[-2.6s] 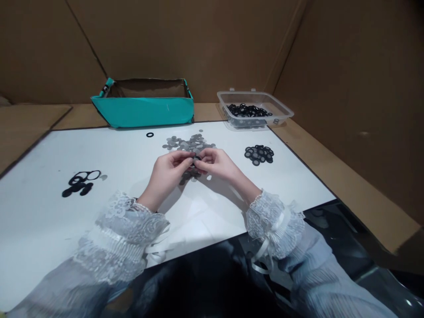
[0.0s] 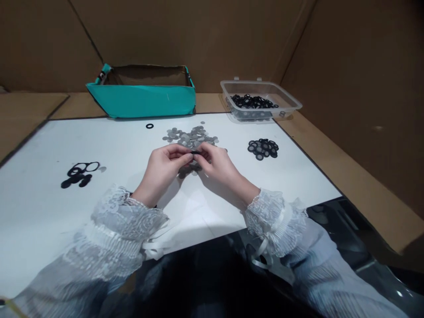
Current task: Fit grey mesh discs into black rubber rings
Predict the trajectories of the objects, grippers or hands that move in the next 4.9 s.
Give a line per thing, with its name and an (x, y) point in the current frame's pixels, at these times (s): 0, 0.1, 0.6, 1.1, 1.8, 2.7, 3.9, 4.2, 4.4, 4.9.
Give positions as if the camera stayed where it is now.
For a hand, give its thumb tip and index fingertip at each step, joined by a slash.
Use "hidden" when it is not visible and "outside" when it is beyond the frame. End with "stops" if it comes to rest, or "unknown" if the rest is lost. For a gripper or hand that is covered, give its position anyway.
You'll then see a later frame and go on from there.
black rubber ring: (195, 154) (194, 154) (194, 152) (193, 152) (195, 152) (187, 151) (185, 151) (185, 151) (186, 152) (188, 155)
grey mesh disc: (195, 155) (194, 155) (194, 153) (192, 155) (195, 153) (188, 153) (186, 152) (186, 153) (187, 154) (189, 156)
right hand: (195, 157)/(199, 161) (195, 155)/(200, 160) (193, 153)/(196, 155) (191, 154)/(197, 159) (190, 152)/(195, 155) (188, 155)/(192, 157) (185, 151)/(191, 155) (185, 151)/(190, 153) (190, 150)/(192, 150) (190, 155)/(184, 150)

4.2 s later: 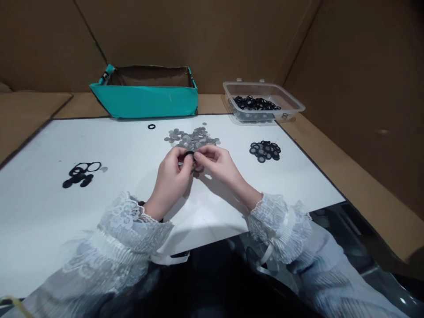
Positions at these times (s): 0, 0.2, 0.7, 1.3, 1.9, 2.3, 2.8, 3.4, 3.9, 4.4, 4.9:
black rubber ring: (152, 126) (152, 126) (152, 126) (152, 126) (152, 126) (152, 126) (152, 126) (153, 119) (203, 148) (209, 150) (202, 157)
left hand: (192, 157)/(192, 160) (193, 158)/(192, 161) (194, 158)/(195, 161) (197, 161)/(198, 163) (195, 160)/(195, 163) (199, 163)/(199, 166) (153, 130)/(155, 128) (156, 125)/(156, 126) (193, 150)/(197, 145) (187, 153)/(188, 152) (199, 156)/(199, 156)
right hand: (189, 155)/(194, 157) (194, 153)/(196, 153) (195, 158)/(189, 154) (197, 162)/(191, 158) (195, 165)/(191, 157) (197, 164)/(190, 160) (263, 141)/(258, 139) (268, 140)/(263, 140) (207, 147)/(206, 152) (212, 152)/(209, 155) (201, 156)/(203, 160)

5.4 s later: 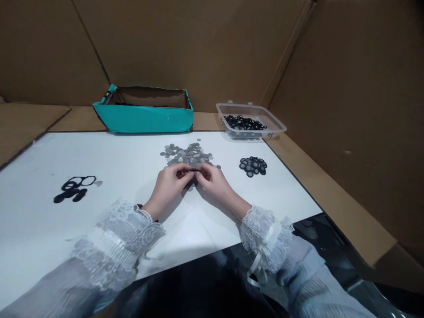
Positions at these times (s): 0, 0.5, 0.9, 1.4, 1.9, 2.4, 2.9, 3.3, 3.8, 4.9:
black rubber ring: (194, 172) (193, 174) (191, 172) (188, 170) (195, 175) (194, 176) (195, 178) (192, 176) (195, 182) (190, 171)
left hand: (194, 173)/(195, 172) (192, 173)/(193, 173) (192, 173)/(191, 178) (188, 172)/(188, 176) (192, 176)/(193, 179) (194, 175)/(190, 180) (193, 180)/(193, 186) (193, 176)/(190, 182) (194, 181)/(192, 186) (193, 173)/(188, 179)
right hand: (196, 174)/(197, 177) (194, 175)/(199, 178) (189, 174)/(197, 178) (191, 172)/(195, 181) (194, 172)/(198, 180) (194, 174)/(199, 181) (194, 176)/(198, 185) (194, 173)/(198, 182) (195, 176)/(202, 187) (193, 176)/(196, 181)

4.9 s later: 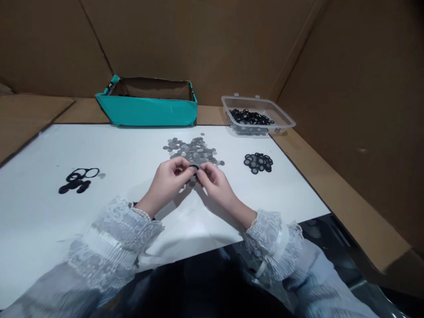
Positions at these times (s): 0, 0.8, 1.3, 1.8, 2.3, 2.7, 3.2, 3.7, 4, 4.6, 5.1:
black rubber ring: (194, 168) (196, 169) (199, 173) (206, 183) (205, 180) (207, 184) (261, 159) hidden hidden hidden hidden
bunch of black rings with mesh inserts: (258, 163) (258, 163) (258, 163) (258, 163) (258, 163) (258, 163) (258, 163) (257, 157) (253, 156) (254, 156) (271, 145)
left hand: (197, 169)/(191, 175) (200, 170)/(197, 174) (201, 175)/(198, 182) (207, 185)/(205, 189) (205, 184)/(206, 188) (208, 186)/(207, 190) (204, 169)/(201, 172) (200, 166)/(197, 167) (198, 164)/(195, 165) (192, 162)/(191, 164) (188, 159)/(186, 160)
right hand: (196, 172)/(200, 177) (199, 169)/(196, 167) (202, 176)/(200, 170) (207, 185)/(202, 186) (208, 183)/(200, 180) (210, 180)/(205, 181) (260, 159)/(255, 160) (248, 161)/(253, 145) (244, 160)/(245, 153) (249, 157)/(250, 155) (265, 138)/(265, 146)

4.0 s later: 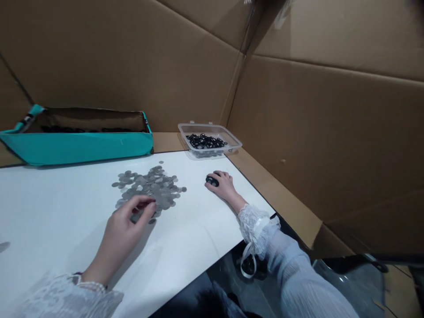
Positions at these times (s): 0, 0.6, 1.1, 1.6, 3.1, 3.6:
bunch of black rings with mesh inserts: (214, 180) (215, 179) (226, 169) (226, 134) hidden hidden
few black rings with mesh inserts: hidden hidden (223, 187) (223, 187) hidden (232, 143)
left hand: (155, 204)/(153, 204) (148, 203)/(148, 204) (143, 201)/(143, 201) (141, 201)/(141, 201) (143, 201)/(143, 200) (136, 200)/(140, 202)
right hand: (206, 185)/(207, 178) (210, 181)/(212, 179) (221, 163)/(223, 170) (222, 132)/(224, 134) (221, 185)/(223, 185) (229, 145)/(232, 148)

